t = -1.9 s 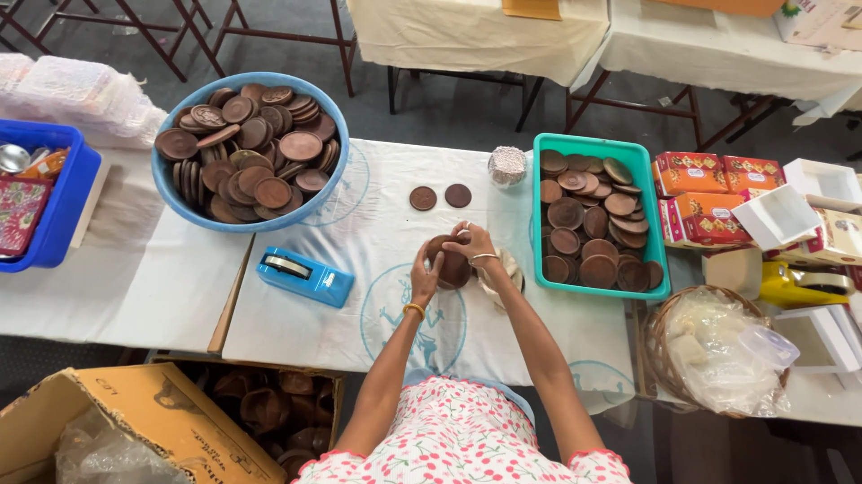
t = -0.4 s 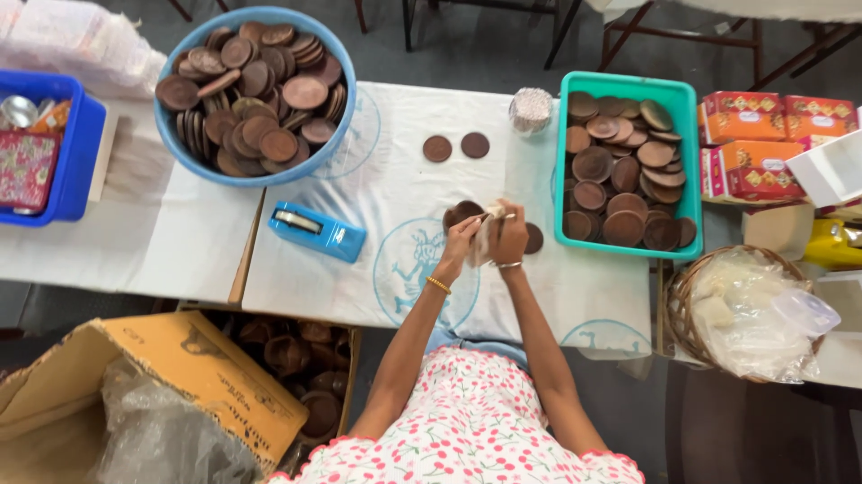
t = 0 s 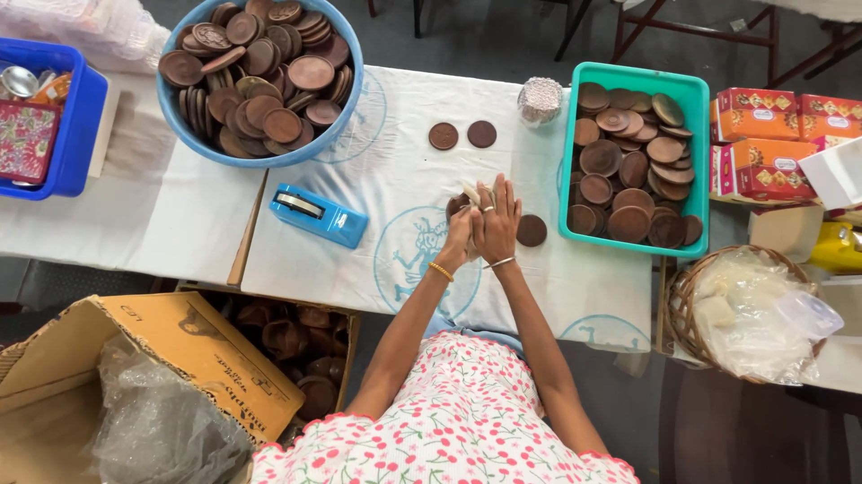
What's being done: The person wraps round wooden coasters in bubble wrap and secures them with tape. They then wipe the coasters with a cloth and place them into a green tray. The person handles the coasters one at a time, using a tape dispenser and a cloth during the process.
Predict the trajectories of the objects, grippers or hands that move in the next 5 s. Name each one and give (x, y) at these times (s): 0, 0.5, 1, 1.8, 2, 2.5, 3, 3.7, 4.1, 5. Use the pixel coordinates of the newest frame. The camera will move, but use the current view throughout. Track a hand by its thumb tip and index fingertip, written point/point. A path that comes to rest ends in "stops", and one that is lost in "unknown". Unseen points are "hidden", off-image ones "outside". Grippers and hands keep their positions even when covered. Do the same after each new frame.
cream wiping cloth: (475, 196) (494, 189) (511, 201) (485, 193) (474, 202) (458, 209) (470, 196) (534, 191) stops
left hand: (476, 206)/(485, 198) (457, 191)/(482, 197) (485, 203)/(484, 190) (448, 184)/(495, 183) (441, 183)/(497, 184) (441, 182)/(496, 180) (443, 177)/(494, 178) (457, 181)/(475, 181) (456, 181)/(476, 194) (433, 195)/(456, 203)
right hand: (475, 209)/(480, 183) (480, 193)/(503, 178) (534, 193)/(512, 184) (485, 204)/(497, 178) (479, 208)/(490, 182) (456, 225)/(464, 194) (476, 205)/(485, 177) (526, 184)/(560, 172) (464, 237)/(476, 186) (469, 235)/(480, 190)

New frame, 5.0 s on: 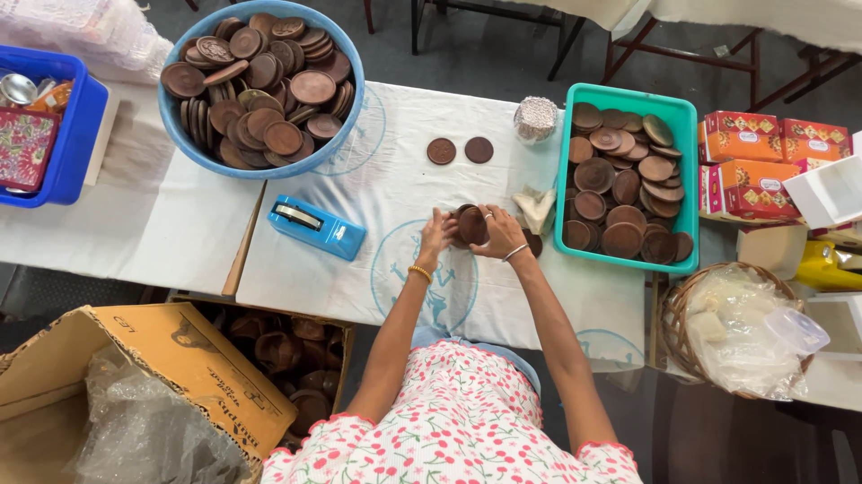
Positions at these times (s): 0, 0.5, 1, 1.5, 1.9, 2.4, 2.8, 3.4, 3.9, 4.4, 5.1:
reddish rimmed wooden coaster: (312, 87) (312, 87) (312, 87) (312, 87) (312, 87) (312, 87) (312, 87) (308, 67) (317, 79) (324, 87) (400, 168)
left hand: (433, 206)/(456, 214) (448, 226)/(443, 217) (451, 228)/(447, 220) (446, 227)/(443, 221) (327, 148)/(329, 135) (313, 134)/(295, 113) (351, 106)/(338, 107) (314, 99)/(309, 83) (344, 103)/(333, 111) (317, 95)/(303, 93) (391, 184)/(387, 174)
right hand: (469, 246)/(480, 202) (472, 244)/(471, 201) (474, 249)/(464, 225) (464, 264)/(461, 228) (460, 251)/(461, 222) (462, 254)/(462, 222) (460, 253)/(462, 222) (459, 255)/(460, 224) (459, 255)/(460, 225) (457, 256)/(460, 226) (457, 269)/(460, 236)

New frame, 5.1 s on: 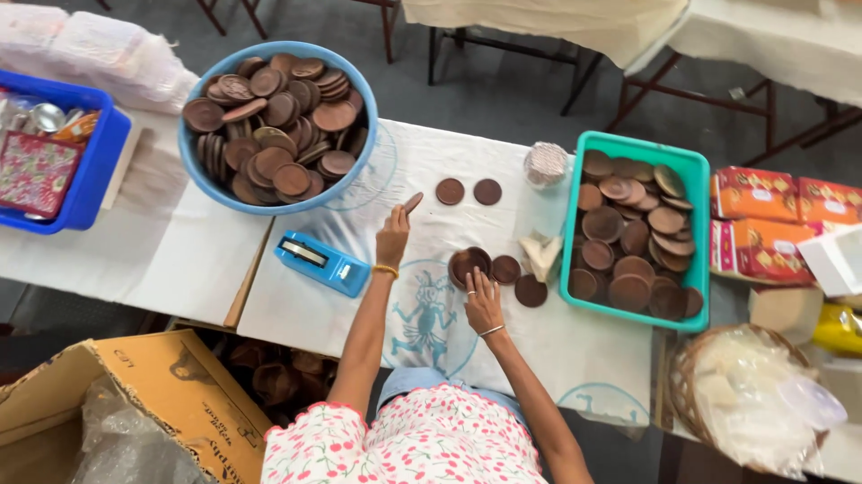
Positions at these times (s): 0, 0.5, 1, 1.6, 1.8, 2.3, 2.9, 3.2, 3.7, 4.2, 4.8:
cream wiping cloth: (541, 253) (543, 243) (498, 248) (490, 241) (503, 237) (504, 242) (500, 242) (516, 238) (528, 247) (488, 251) (475, 252)
reddish rimmed wooden coaster: (412, 203) (427, 219) (490, 237) (484, 237) (483, 243) (486, 249) (492, 241) (491, 248) (480, 244) (475, 245) (487, 239)
left hand: (403, 217)/(399, 206) (417, 230)/(416, 220) (469, 250)/(476, 244) (472, 245)/(479, 246) (475, 247)/(481, 246) (476, 252)/(486, 246) (478, 248)/(485, 241) (479, 243)/(485, 237) (459, 219)/(497, 217) (457, 220)/(505, 223) (458, 212)/(501, 213)
right hand: (464, 304)/(469, 272) (537, 254)/(539, 237) (468, 268)/(465, 237) (466, 261)/(476, 229) (481, 252)/(493, 223) (484, 254)/(489, 226) (478, 256)/(484, 229) (511, 233)/(513, 224) (541, 227)/(551, 216) (487, 247)/(492, 227) (474, 262)/(468, 247)

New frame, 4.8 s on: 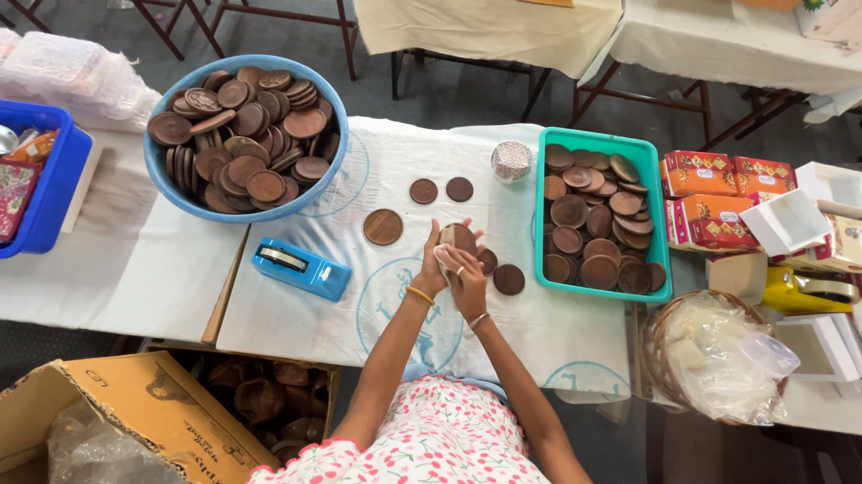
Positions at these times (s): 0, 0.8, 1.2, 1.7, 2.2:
cream wiping cloth: (447, 255) (443, 243) (443, 241) (448, 222) (456, 220)
right hand: (447, 265)/(440, 250) (445, 262)/(437, 237) (447, 259)/(440, 232) (445, 247)/(439, 222) (455, 244)/(447, 219)

